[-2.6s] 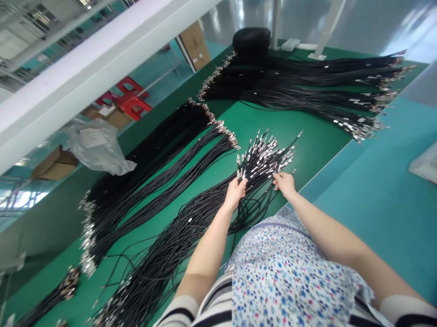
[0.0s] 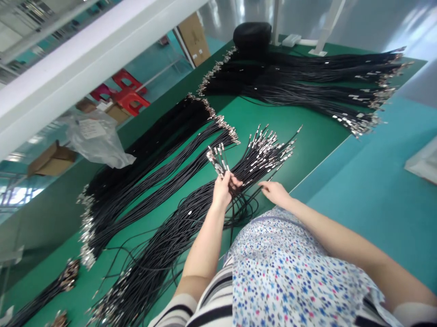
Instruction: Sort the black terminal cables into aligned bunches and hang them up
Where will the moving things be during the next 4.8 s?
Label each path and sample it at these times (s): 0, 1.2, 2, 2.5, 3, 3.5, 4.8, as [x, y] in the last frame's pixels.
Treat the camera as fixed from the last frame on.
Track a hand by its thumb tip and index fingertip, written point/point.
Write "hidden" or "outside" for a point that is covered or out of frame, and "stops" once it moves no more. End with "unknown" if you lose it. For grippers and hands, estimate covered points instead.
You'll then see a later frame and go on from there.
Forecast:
bunch of black terminal cables: [223, 174] [258, 172] [217, 171] [225, 171] [233, 174] [235, 173] [221, 178]
left hand: [230, 170]/[232, 176] [267, 174]/[264, 172] [225, 168]/[226, 172] [233, 170]/[234, 174] [244, 173]/[243, 175] [248, 172]/[246, 176] [233, 179]/[231, 179]
right hand: [262, 190]/[257, 187] [279, 171]/[280, 172] [257, 170]/[257, 171] [252, 177]/[251, 177] [249, 193]/[246, 192] [273, 167]/[277, 167] [225, 195]/[230, 199]

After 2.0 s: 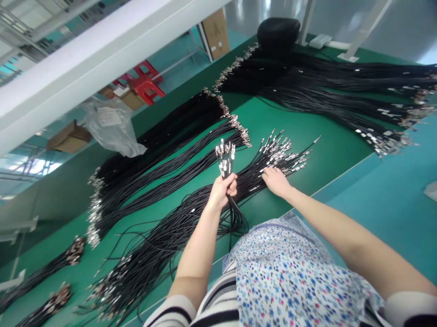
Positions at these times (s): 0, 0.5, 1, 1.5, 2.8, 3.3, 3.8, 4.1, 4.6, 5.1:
bunch of black terminal cables: [227, 175] [235, 176] [243, 180] [245, 179] [230, 183] [212, 184] [206, 185] [208, 182] [209, 184] [244, 190]
left hand: [236, 174]/[236, 177] [244, 177]/[244, 180] [255, 182]/[253, 182] [258, 181]/[255, 183] [243, 186]/[240, 186] [221, 179]/[220, 188] [215, 181]/[211, 191] [218, 179]/[215, 189] [221, 180]/[217, 190] [255, 194]/[251, 188]
right hand: [266, 178]/[266, 178] [263, 186]/[261, 186] [257, 202]/[254, 200] [284, 177]/[288, 177] [233, 202]/[238, 206] [274, 213]/[279, 228] [263, 191]/[263, 194] [263, 185]/[263, 191] [269, 180]/[268, 193] [253, 184]/[259, 197]

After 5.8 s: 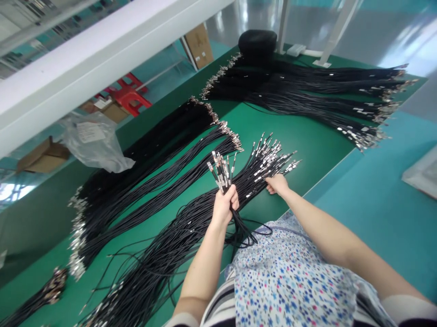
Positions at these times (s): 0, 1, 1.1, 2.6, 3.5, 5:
bunch of black terminal cables: [226, 188] [226, 192] [225, 192] [220, 190] [219, 194] [193, 196]
left hand: [236, 184]/[231, 196] [236, 188]/[241, 191] [236, 188]/[240, 190] [230, 186]/[225, 193] [231, 193]/[232, 187] [201, 190]/[204, 192]
right hand: [264, 180]/[266, 185] [243, 211]/[253, 216] [244, 214]/[254, 218] [261, 178]/[265, 181] [237, 210]/[245, 215] [263, 196]/[263, 199]

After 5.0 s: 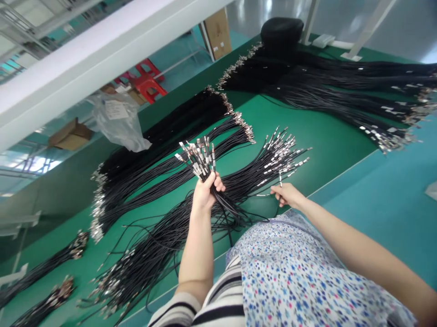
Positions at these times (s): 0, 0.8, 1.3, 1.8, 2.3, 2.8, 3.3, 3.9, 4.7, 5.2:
bunch of black terminal cables: [207, 177] [184, 183] [239, 184] [232, 174] [227, 175] [229, 179] [217, 183] [216, 184] [207, 188] [239, 186]
left hand: [215, 172]/[217, 175] [199, 176]/[201, 179] [250, 178]/[248, 170] [244, 172]/[241, 178] [237, 172]/[235, 178] [241, 176]/[237, 184] [229, 179]/[225, 186] [227, 180]/[225, 188] [222, 187]/[222, 191] [251, 186]/[250, 188]
right hand: [272, 188]/[272, 192] [270, 167]/[266, 171] [253, 168]/[250, 170] [279, 166]/[276, 161] [274, 172]/[276, 177] [276, 174]/[277, 176] [281, 181]/[283, 187] [255, 186]/[253, 195] [262, 176]/[263, 188] [256, 176]/[258, 183]

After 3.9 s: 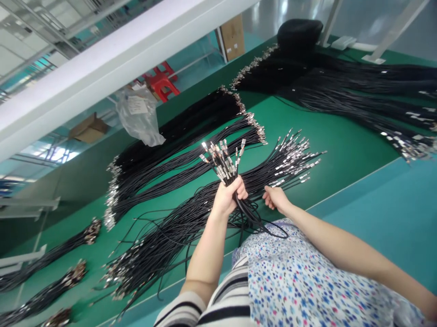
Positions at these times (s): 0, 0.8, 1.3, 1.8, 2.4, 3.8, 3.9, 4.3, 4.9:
bunch of black terminal cables: [231, 182] [224, 184] [253, 185] [244, 176] [243, 178] [244, 181] [238, 182] [248, 179] [256, 177]
left hand: [242, 178]/[240, 186] [239, 184]/[238, 189] [267, 186]/[264, 187] [257, 174]/[252, 181] [255, 176]/[251, 183] [257, 181]/[252, 184] [251, 180]/[245, 183] [260, 177]/[255, 180] [269, 179]/[266, 173]
right hand: [266, 187]/[263, 196] [280, 176]/[279, 189] [271, 176]/[272, 183] unknown

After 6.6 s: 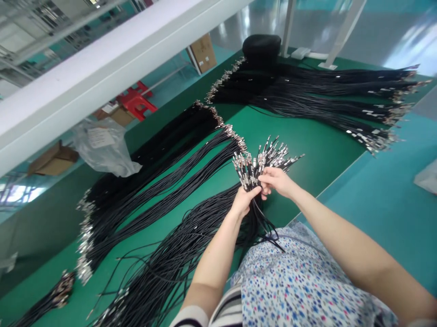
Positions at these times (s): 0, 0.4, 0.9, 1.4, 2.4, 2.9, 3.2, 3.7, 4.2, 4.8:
bunch of black terminal cables: [251, 186] [240, 189] [219, 187] [229, 188] [242, 193] [234, 198] [233, 196] [222, 195] [231, 194] [234, 194]
left hand: [262, 187]/[264, 188] [250, 186]/[248, 187] [227, 183]/[227, 182] [236, 184]/[235, 183] [256, 193]/[256, 189] [246, 195]/[246, 196] [248, 196]/[244, 192] [234, 195]/[230, 190] [243, 194]/[240, 190] [247, 194]/[244, 192]
right hand: [259, 178]/[264, 180] [273, 179]/[275, 185] [277, 179]/[279, 180] [283, 162]/[286, 163] [279, 186]/[285, 189] [241, 195]/[250, 202] [251, 194]/[251, 192] [267, 211]/[266, 210] [290, 176]/[289, 177] [291, 171]/[293, 169]

